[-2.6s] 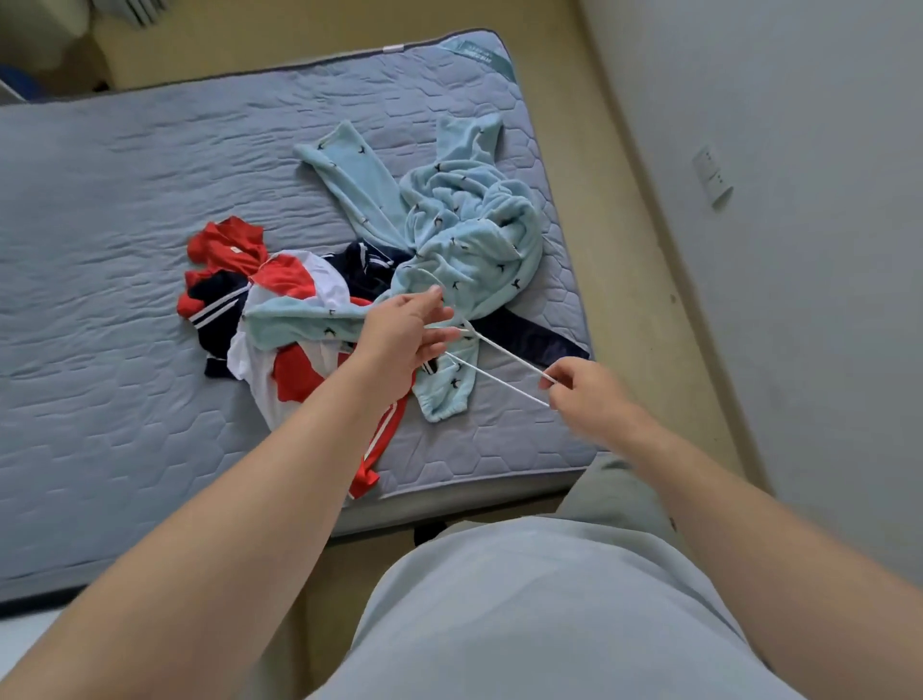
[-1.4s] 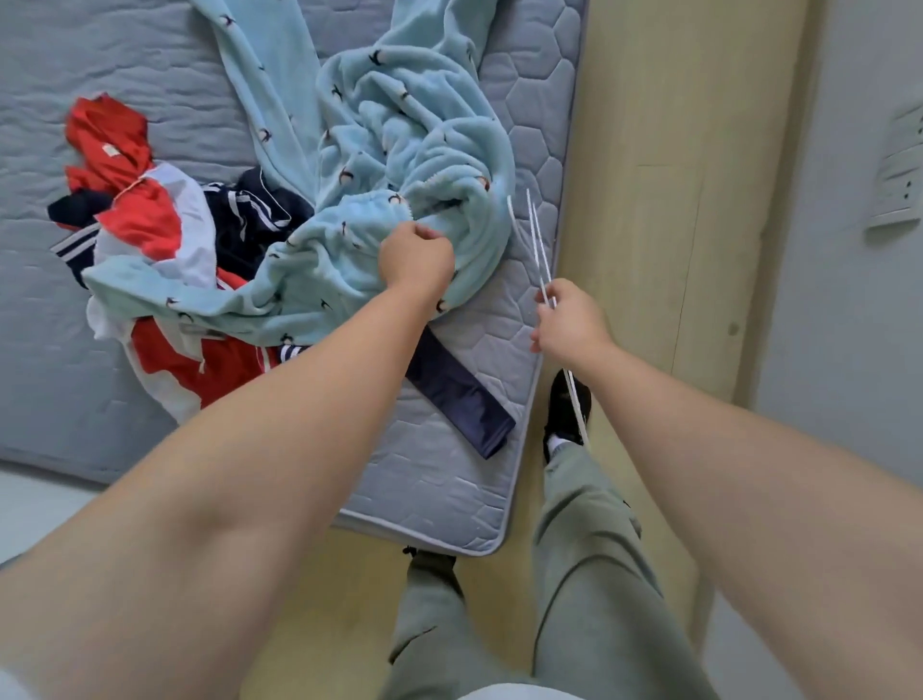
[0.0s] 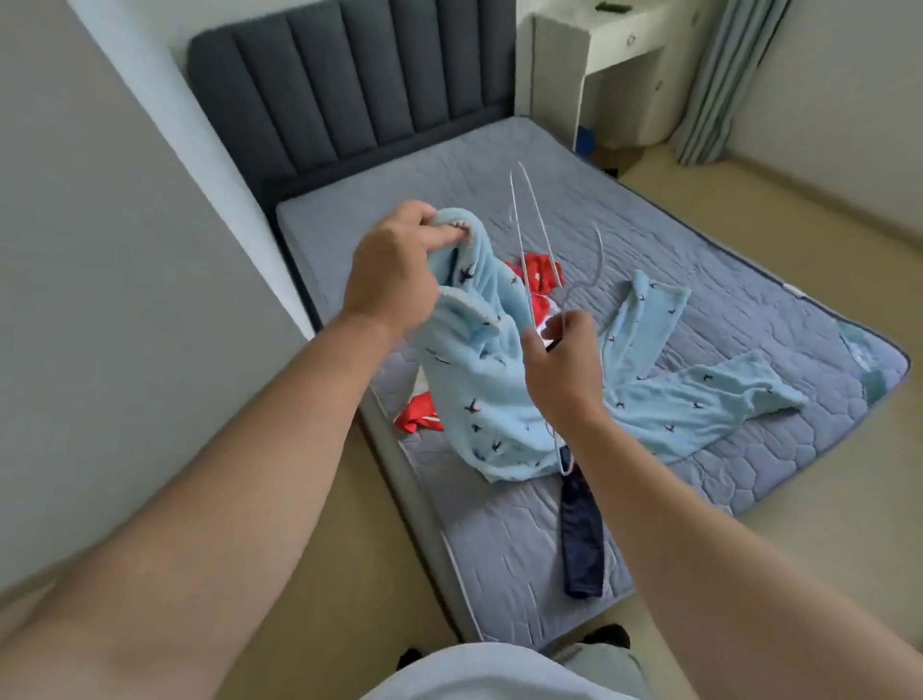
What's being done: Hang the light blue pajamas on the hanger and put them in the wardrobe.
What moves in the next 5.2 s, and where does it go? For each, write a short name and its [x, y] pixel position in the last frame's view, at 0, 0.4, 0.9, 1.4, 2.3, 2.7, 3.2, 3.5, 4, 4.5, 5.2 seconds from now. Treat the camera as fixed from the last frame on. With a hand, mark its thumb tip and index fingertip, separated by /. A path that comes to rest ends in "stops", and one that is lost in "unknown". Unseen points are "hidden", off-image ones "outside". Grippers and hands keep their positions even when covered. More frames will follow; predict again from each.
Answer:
light blue fleece pajama top: [479, 361] [310, 474] [299, 514] [328, 460] [331, 469] [300, 465] [226, 479] [222, 497] [149, 530] [109, 492] [202, 496]
white wire hanger: [541, 310] [411, 301] [300, 341] [382, 289] [414, 356] [469, 428] [326, 371] [255, 354] [261, 320] [205, 360] [226, 404]
left hand: [417, 257]/[456, 226] [296, 304]/[373, 273] [242, 399]/[198, 399] [254, 387]/[266, 383] [268, 407]/[289, 420] [233, 336]/[254, 342] [186, 347]/[184, 328] [164, 385]/[162, 353] [146, 395]/[108, 366] outside [22, 422]/[23, 408]
right hand: [528, 328]/[545, 329] [373, 344]/[404, 324] [278, 336]/[292, 360] [363, 321]/[377, 325] [372, 346]/[390, 339] [423, 376]/[457, 389] [351, 344]/[335, 337] [297, 282]/[275, 344] [304, 349]/[310, 362] [268, 380]/[264, 408] [276, 396]/[291, 415]

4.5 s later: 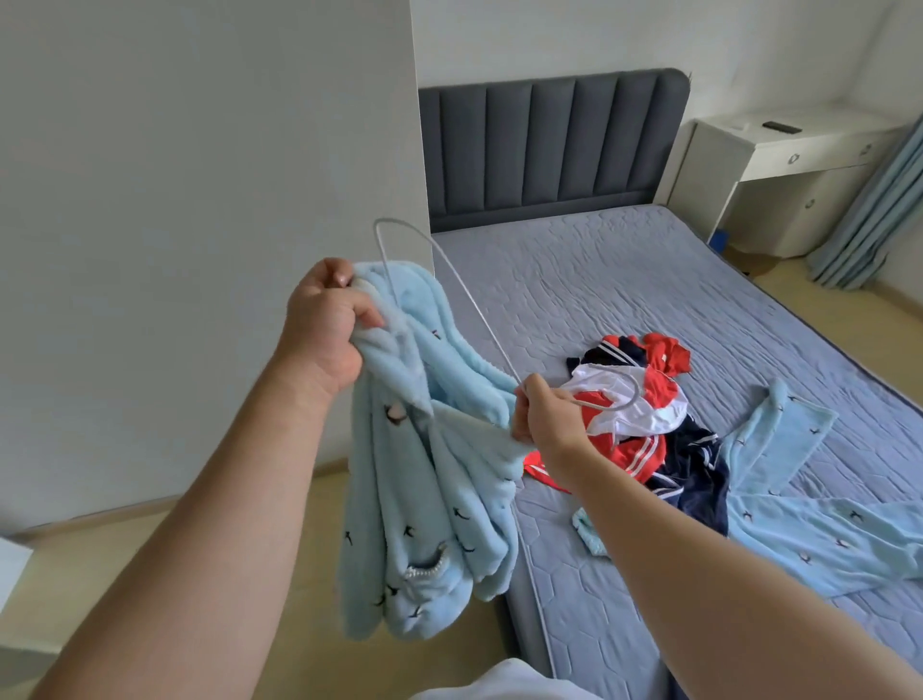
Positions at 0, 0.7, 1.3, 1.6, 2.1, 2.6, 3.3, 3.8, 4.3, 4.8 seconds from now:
light blue fleece pajama top: [425, 455] [447, 483] [441, 499] [456, 491] [495, 481] [497, 468] [465, 474] [479, 464] [475, 473] [502, 501]
white wire hanger: [483, 361] [472, 404] [478, 413] [472, 397] [501, 385] [503, 367] [473, 383] [488, 360] [488, 368] [477, 388]
left hand: [369, 325]/[344, 289] [306, 371]/[315, 360] [294, 399]/[308, 380] [412, 393]/[431, 378] [441, 389]/[418, 320] [440, 380]/[434, 383] [413, 417]/[400, 401] [418, 381]/[413, 376] [423, 388]/[424, 373] [415, 357]/[412, 370]
right hand: [524, 393]/[532, 418] [514, 409]/[534, 431] [491, 412]/[504, 435] [470, 384]/[493, 413] [508, 365]/[518, 392] [562, 369]/[552, 366] [587, 346]/[588, 328] [595, 355]/[604, 356] [512, 373]/[523, 386] [502, 383]/[512, 396]

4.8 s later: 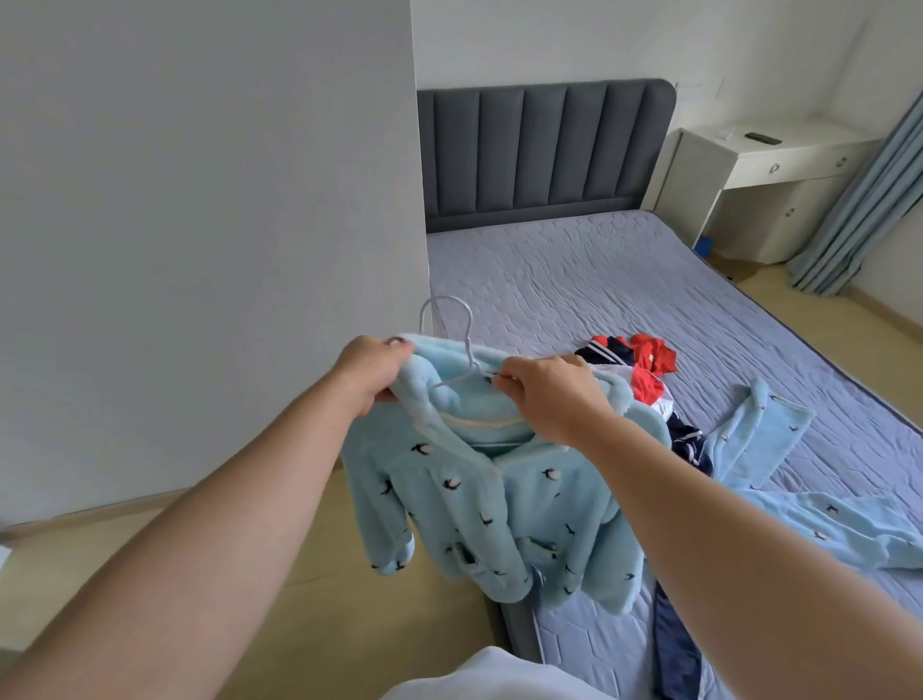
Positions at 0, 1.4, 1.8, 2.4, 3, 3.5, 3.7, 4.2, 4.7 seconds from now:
light blue fleece pajama top: [498, 483] [497, 470] [488, 480] [474, 477] [415, 496] [322, 631] outside outside outside
white wire hanger: [473, 375] [503, 355] [505, 367] [471, 370] [394, 379] [222, 507] [46, 617] outside outside
left hand: [413, 345]/[409, 358] [405, 356]/[426, 355] [401, 366]/[429, 358] [367, 388]/[386, 389] [299, 411]/[325, 397] [109, 611]/[148, 541] [27, 644]/[42, 645] outside outside
right hand: [499, 370]/[507, 383] [574, 380]/[551, 374] [530, 392]/[539, 394] [502, 379]/[520, 371] [456, 387]/[431, 373] [316, 484]/[278, 481] [198, 565]/[167, 564] outside outside

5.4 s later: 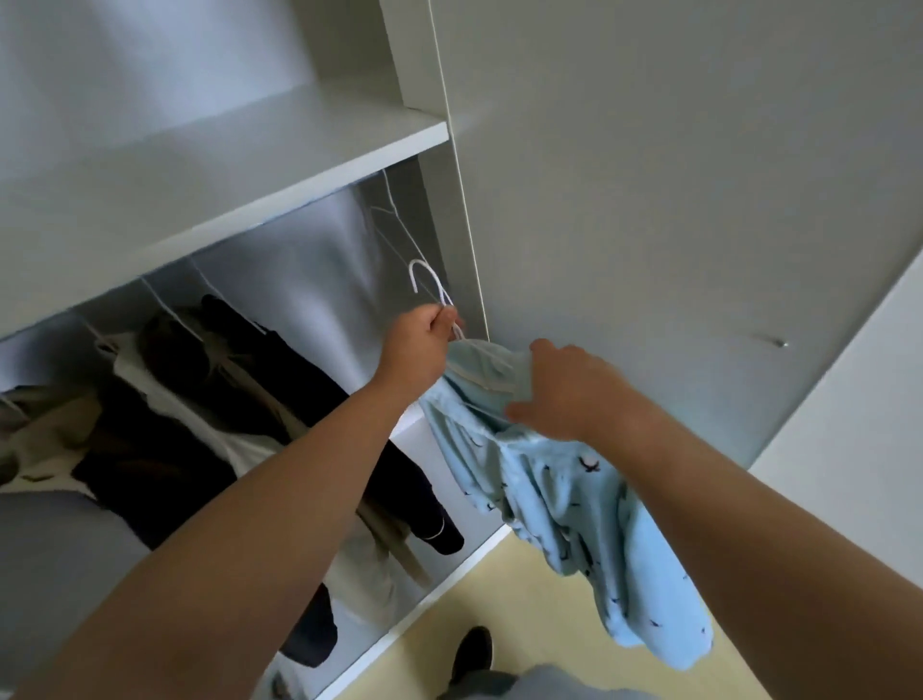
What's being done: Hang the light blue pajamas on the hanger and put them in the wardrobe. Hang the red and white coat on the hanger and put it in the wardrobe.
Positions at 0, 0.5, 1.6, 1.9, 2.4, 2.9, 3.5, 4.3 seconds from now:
light blue fleece pajama top: [555, 491] [421, 402] [334, 344] [354, 366] [373, 384] stops
white wire hanger: [451, 325] [347, 275] [286, 283] [295, 294] [284, 281] [273, 267] [273, 267] hidden
white wire hanger: [401, 231] [401, 231] [401, 231] [401, 231] [401, 231] [416, 248] [416, 278] outside
left hand: [447, 309]/[459, 329] [332, 254]/[349, 272] [258, 254]/[271, 263] [276, 270]/[259, 268] [414, 239]/[414, 255] [421, 239]/[425, 241] [432, 269]/[431, 271] [676, 633]/outside
right hand: [509, 407]/[535, 368] [421, 358]/[413, 353] [333, 335]/[336, 327] [348, 341]/[348, 327] [431, 323]/[424, 343] [456, 319]/[459, 320] [478, 379]/[499, 365] outside

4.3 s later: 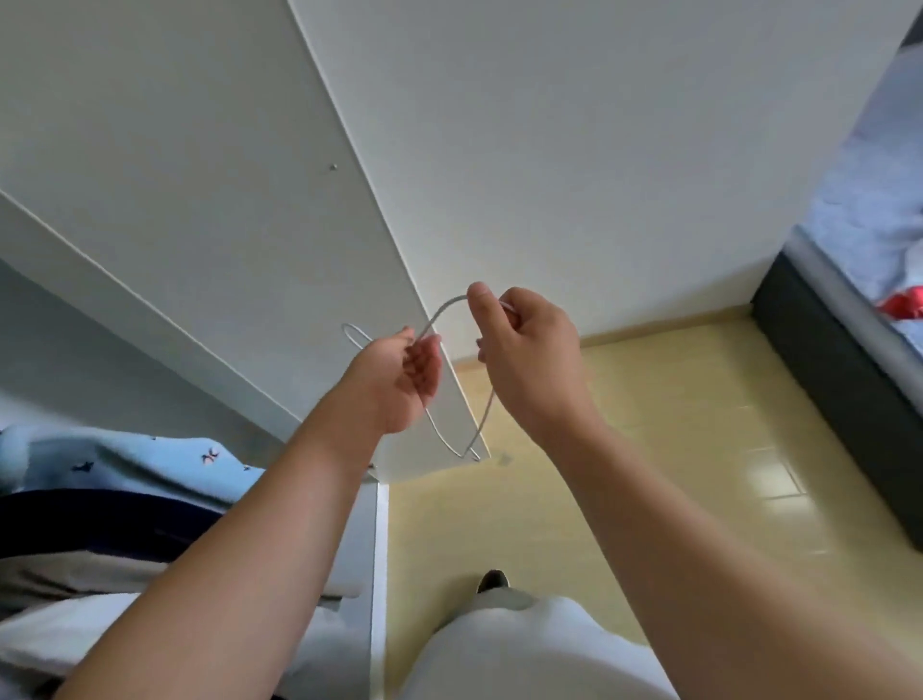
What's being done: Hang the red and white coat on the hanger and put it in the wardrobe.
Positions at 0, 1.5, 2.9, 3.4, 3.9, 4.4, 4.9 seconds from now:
white wire hanger: [440, 375] outside outside outside outside outside outside
left hand: [416, 331]/[435, 343] outside outside outside outside outside outside
right hand: [481, 283]/[511, 340] outside outside outside outside outside outside

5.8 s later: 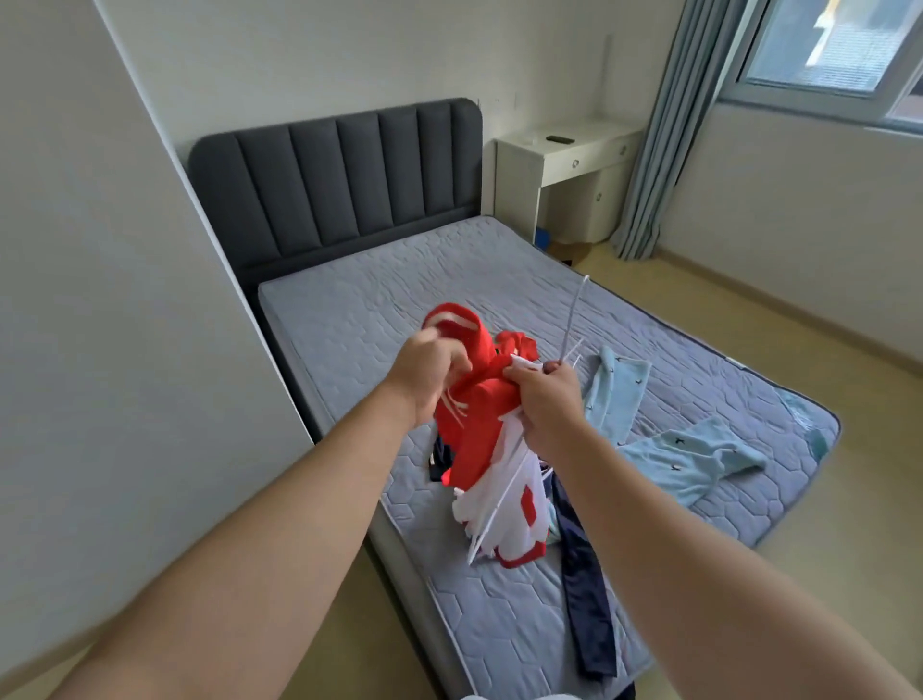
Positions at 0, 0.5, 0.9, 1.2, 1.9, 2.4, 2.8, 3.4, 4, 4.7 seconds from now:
white wire hanger: [534, 419] [509, 386] [571, 393] [504, 384] [563, 329] [621, 355] [562, 410] [476, 466] [441, 461] [334, 560]
red and white coat: [490, 440] [482, 444] [459, 465] [428, 484] [504, 454] [512, 461] [444, 502] [404, 529] [416, 500] [325, 611]
left hand: [471, 368]/[477, 346] [445, 425]/[449, 435] [452, 310]/[454, 328] [474, 293]/[473, 312] [428, 410]/[427, 415] [455, 398]/[452, 388] [436, 354]/[438, 366] [306, 385]/[312, 393] [398, 393]/[402, 399] [260, 542]/[214, 569]
right hand: [503, 376]/[523, 367] [484, 312]/[519, 311] [521, 370]/[557, 370] [476, 392]/[491, 364] [528, 309]/[539, 300] [580, 327]/[601, 329] [532, 352]/[553, 384] [511, 428]/[512, 465] [433, 388]/[427, 429] [307, 509]/[285, 540]

